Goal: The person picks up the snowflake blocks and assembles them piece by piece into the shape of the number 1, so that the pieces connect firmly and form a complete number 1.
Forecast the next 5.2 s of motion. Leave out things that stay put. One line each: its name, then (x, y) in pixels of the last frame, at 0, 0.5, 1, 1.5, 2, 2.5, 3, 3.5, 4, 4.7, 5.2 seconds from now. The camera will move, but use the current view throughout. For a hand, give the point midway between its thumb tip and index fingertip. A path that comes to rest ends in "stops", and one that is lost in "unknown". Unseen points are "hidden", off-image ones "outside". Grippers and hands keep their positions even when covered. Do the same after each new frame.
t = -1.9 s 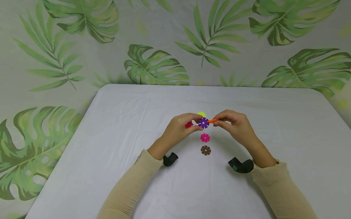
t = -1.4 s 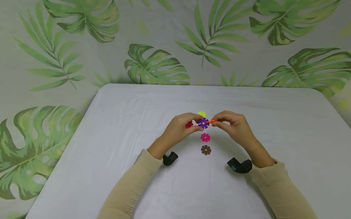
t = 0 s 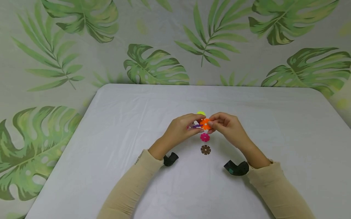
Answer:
orange snowflake block: (206, 124) (203, 122) (201, 120) (200, 119) (200, 119) (200, 120) (201, 120) (201, 120) (201, 120) (202, 122) (202, 124)
brown snowflake block: (206, 150) (206, 150) (206, 150) (206, 150) (206, 150) (208, 147) (214, 130) (212, 118) (210, 117) (210, 120) (210, 122)
right hand: (210, 123) (213, 120) (217, 130) (211, 143) (207, 149) (210, 145) (217, 129) (216, 118) (213, 119) (214, 121) (212, 123)

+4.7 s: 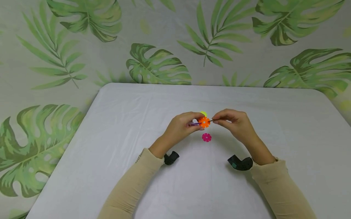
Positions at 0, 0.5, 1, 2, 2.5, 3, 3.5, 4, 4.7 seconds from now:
multicolored snowflake block chain: (192, 125) (193, 125) (192, 124) (192, 124) (190, 123) (187, 120) (184, 118) stops
orange snowflake block: (205, 122) (204, 124) (204, 122) (200, 124) (198, 124) (195, 120) (192, 117) stops
brown snowflake block: (213, 120) (212, 122) (211, 120) (207, 121) (205, 121) (202, 117) (199, 114) stops
pink snowflake block: (207, 137) (207, 137) (207, 137) (207, 137) (207, 137) (207, 137) (207, 137) (207, 137) (213, 128)
left hand: (206, 124) (205, 125) (205, 123) (206, 122) (206, 122) (202, 118) (199, 115) stops
right hand: (216, 122) (214, 123) (215, 122) (212, 120) (212, 120) (215, 122) (212, 131) (210, 136) (217, 128)

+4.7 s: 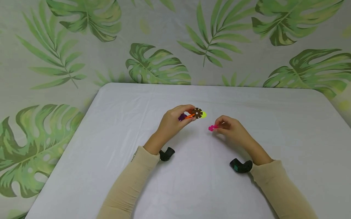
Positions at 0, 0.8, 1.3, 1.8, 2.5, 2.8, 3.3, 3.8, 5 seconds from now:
multicolored snowflake block chain: (182, 117) (184, 119) (185, 119) (186, 120) (186, 121) (187, 123) (187, 121) (187, 123) (177, 120)
orange snowflake block: (189, 116) (192, 118) (192, 119) (193, 119) (193, 121) (194, 123) (194, 121) (192, 121) (183, 117)
brown snowflake block: (197, 113) (199, 115) (199, 115) (200, 117) (201, 119) (200, 121) (201, 119) (200, 119) (189, 117)
pink snowflake block: (213, 128) (214, 111) (210, 112) (211, 114) (211, 117) (210, 118) (210, 117) (208, 118) (197, 113)
left hand: (198, 114) (199, 116) (199, 116) (201, 118) (202, 120) (201, 122) (202, 120) (202, 119) (198, 115)
right hand: (217, 128) (217, 112) (213, 113) (212, 116) (212, 119) (210, 120) (213, 118) (211, 118) (210, 110)

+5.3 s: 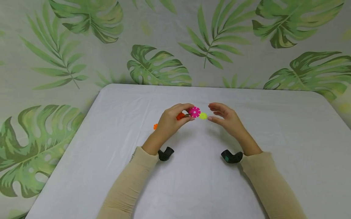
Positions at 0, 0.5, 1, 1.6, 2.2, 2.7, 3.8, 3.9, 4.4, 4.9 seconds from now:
neon yellow snowflake block: (203, 116) (203, 116) (203, 115) (207, 114) (210, 106) (206, 109) stops

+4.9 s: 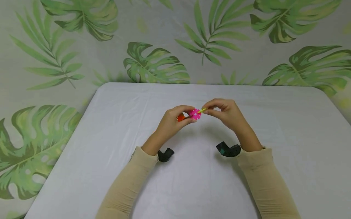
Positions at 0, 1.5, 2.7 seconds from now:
multicolored snowflake block chain: (177, 120) (208, 145) (210, 143)
orange snowflake block: (181, 117) (208, 129) (210, 126)
brown snowflake block: (188, 117) (208, 121) (210, 119)
pink snowflake block: (195, 114) (210, 113) (210, 113)
neon yellow snowflake block: (202, 111) (210, 105) (210, 107)
left hand: (197, 116) (208, 121) (210, 119)
right hand: (206, 111) (213, 103) (214, 106)

